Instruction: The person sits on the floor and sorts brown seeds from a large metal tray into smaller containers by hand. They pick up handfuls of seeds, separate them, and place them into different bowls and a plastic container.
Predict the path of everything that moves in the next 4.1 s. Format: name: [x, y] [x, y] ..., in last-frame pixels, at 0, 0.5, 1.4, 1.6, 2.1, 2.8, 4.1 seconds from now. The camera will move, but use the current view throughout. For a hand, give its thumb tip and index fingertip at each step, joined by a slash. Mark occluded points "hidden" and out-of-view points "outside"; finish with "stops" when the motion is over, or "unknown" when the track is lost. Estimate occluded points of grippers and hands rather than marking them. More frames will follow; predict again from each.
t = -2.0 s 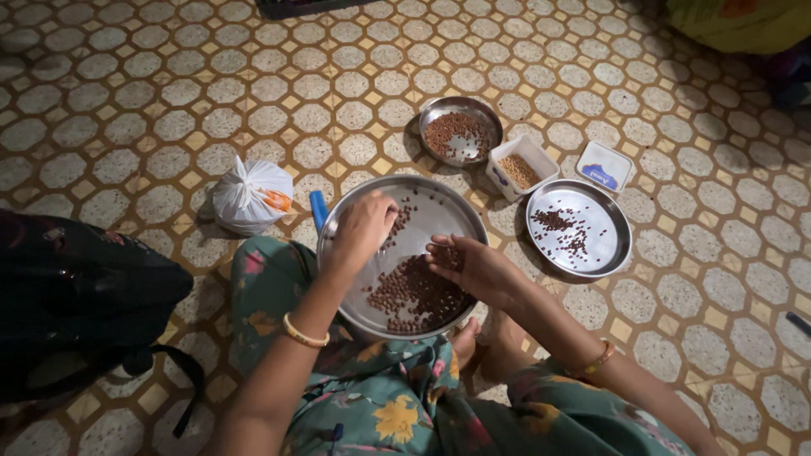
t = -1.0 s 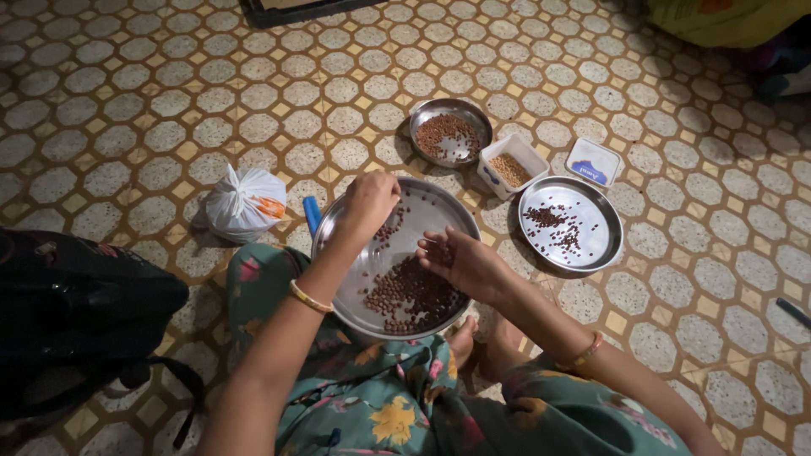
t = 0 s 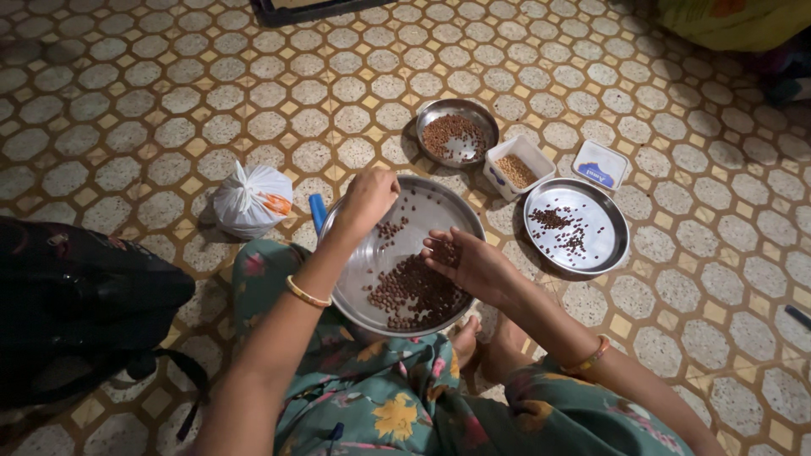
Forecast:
handful of brown seeds: [445, 252] [443, 253] [441, 256] [440, 258] [428, 264] [433, 263] [428, 269]
left hand: [393, 191]/[393, 189] [405, 212]/[405, 207] [367, 277]/[366, 269] [377, 264]/[374, 257] [361, 290]/[357, 278] [364, 259]/[360, 257] [413, 262]/[401, 255]
right hand: [456, 228]/[432, 237] [453, 232]/[431, 240] [449, 233]/[431, 242] [448, 237]/[429, 245] [430, 244]/[412, 252] stops

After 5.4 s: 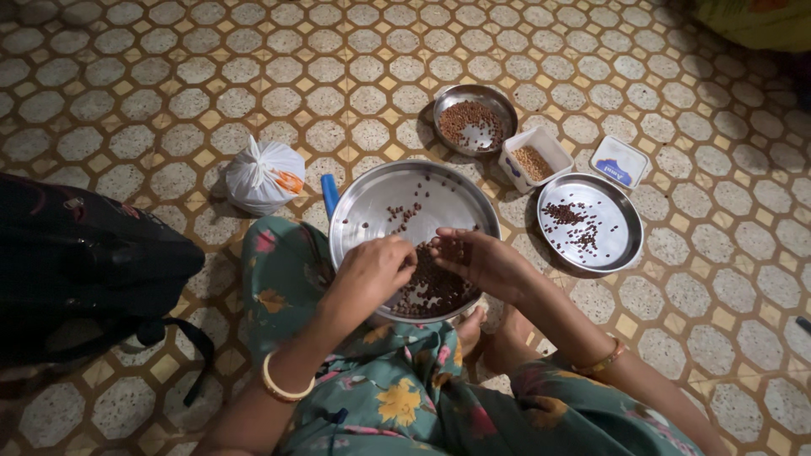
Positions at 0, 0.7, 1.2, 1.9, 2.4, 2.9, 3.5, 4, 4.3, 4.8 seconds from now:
large round steel tray: [414, 241] [414, 241] [414, 241] [414, 241] [414, 241] [414, 241] [414, 241] [414, 241] [431, 234] [602, 180]
handful of brown seeds: [452, 250] [483, 232] [484, 232] [487, 234] [476, 229] [531, 172] hidden hidden hidden hidden
left hand: [410, 270]/[405, 263] [423, 286]/[420, 279] [444, 290]/[452, 276] [385, 248]/[379, 245] [438, 278]/[410, 222] [439, 265]/[420, 213] [417, 233]/[405, 198] [440, 256]/[422, 206] [381, 205]/[358, 165] [392, 203]/[378, 175]
right hand: [458, 230]/[438, 237] [493, 214]/[474, 214] [496, 212]/[474, 214] [498, 214]/[476, 215] [497, 204]/[464, 211] [542, 160]/[527, 155] [527, 97]/[513, 109] [504, 187]/[495, 193] [505, 226]/[505, 220] [673, 215]/[662, 218]

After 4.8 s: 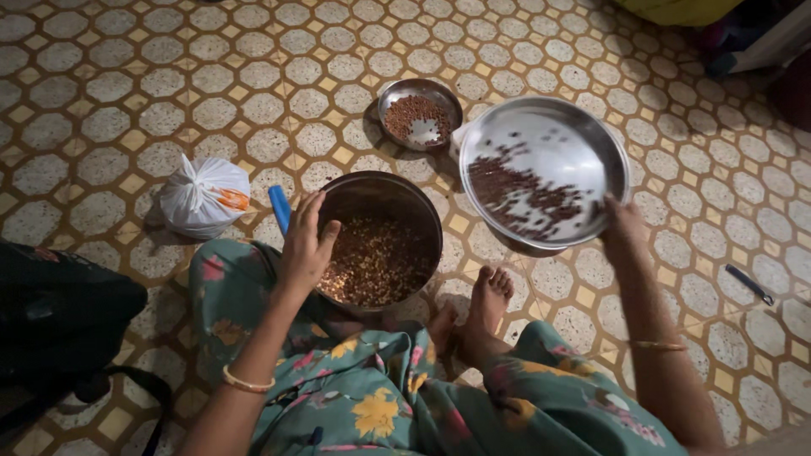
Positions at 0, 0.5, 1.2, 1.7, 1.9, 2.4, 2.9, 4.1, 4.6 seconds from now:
large round steel tray: [544, 172] [609, 208] [600, 148] [406, 173] [333, 157] [326, 163] [306, 161] [316, 199] [319, 179]
left hand: [338, 221]/[320, 192] [349, 228]/[323, 193] [355, 228]/[327, 197] [322, 207]/[332, 193] [277, 204]/[278, 190] [284, 209]/[275, 197] [259, 209]/[260, 202] [253, 242]/[261, 233] [273, 228]/[274, 220]
right hand: [611, 198]/[602, 201] [644, 223]/[664, 220] [634, 159]/[640, 159] [498, 150]/[479, 171] [437, 166]/[417, 177] [361, 286]/[340, 278] [374, 293]/[336, 281] [313, 169]/[316, 183] [424, 280]/[433, 283]

